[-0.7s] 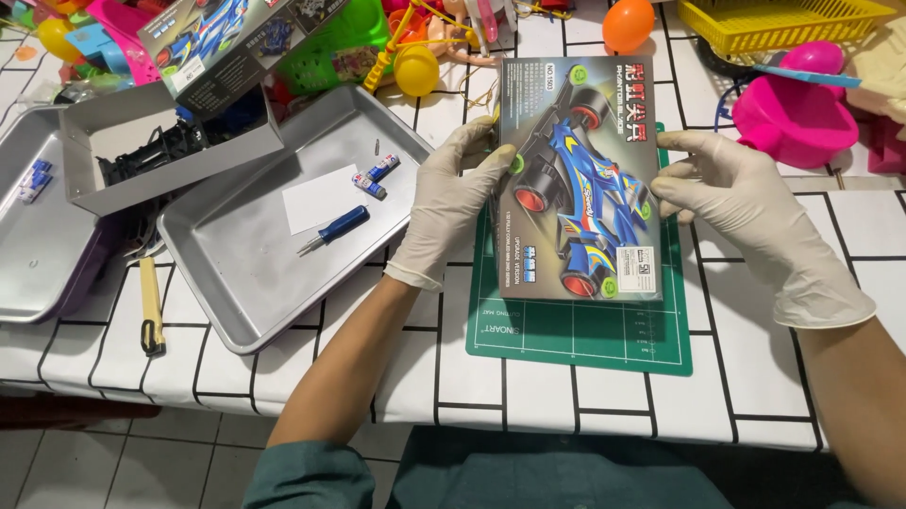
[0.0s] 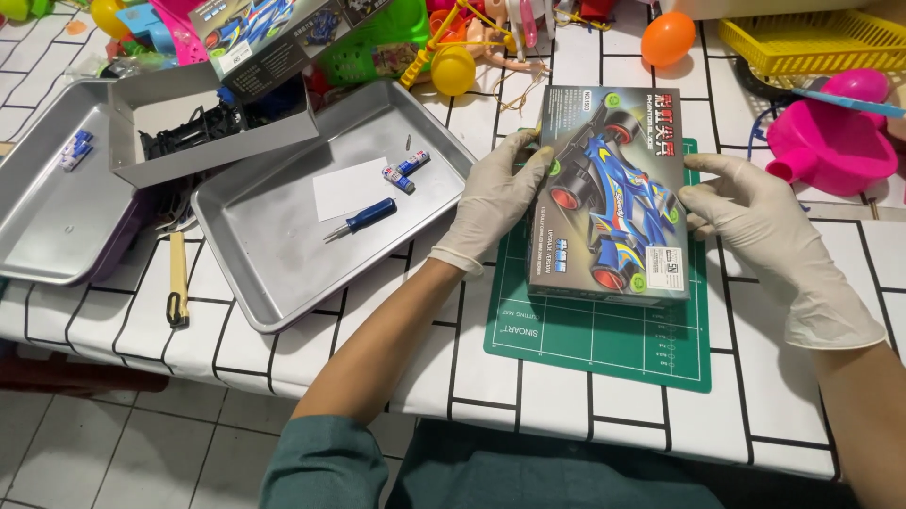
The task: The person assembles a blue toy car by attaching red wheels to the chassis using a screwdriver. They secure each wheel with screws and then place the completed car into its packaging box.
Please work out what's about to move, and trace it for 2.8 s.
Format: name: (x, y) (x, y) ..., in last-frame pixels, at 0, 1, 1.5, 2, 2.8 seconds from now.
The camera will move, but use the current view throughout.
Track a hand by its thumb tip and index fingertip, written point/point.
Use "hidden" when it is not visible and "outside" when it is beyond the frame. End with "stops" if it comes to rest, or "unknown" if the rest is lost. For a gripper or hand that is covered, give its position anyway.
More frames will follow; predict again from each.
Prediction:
blue toy car packaging box: (609, 191) (609, 191) (608, 193) (628, 211) (627, 219)
left hand: (548, 151)/(538, 131) (545, 151)/(536, 123) (548, 152)/(537, 124) (581, 101)/(538, 86) (585, 127)/(538, 148)

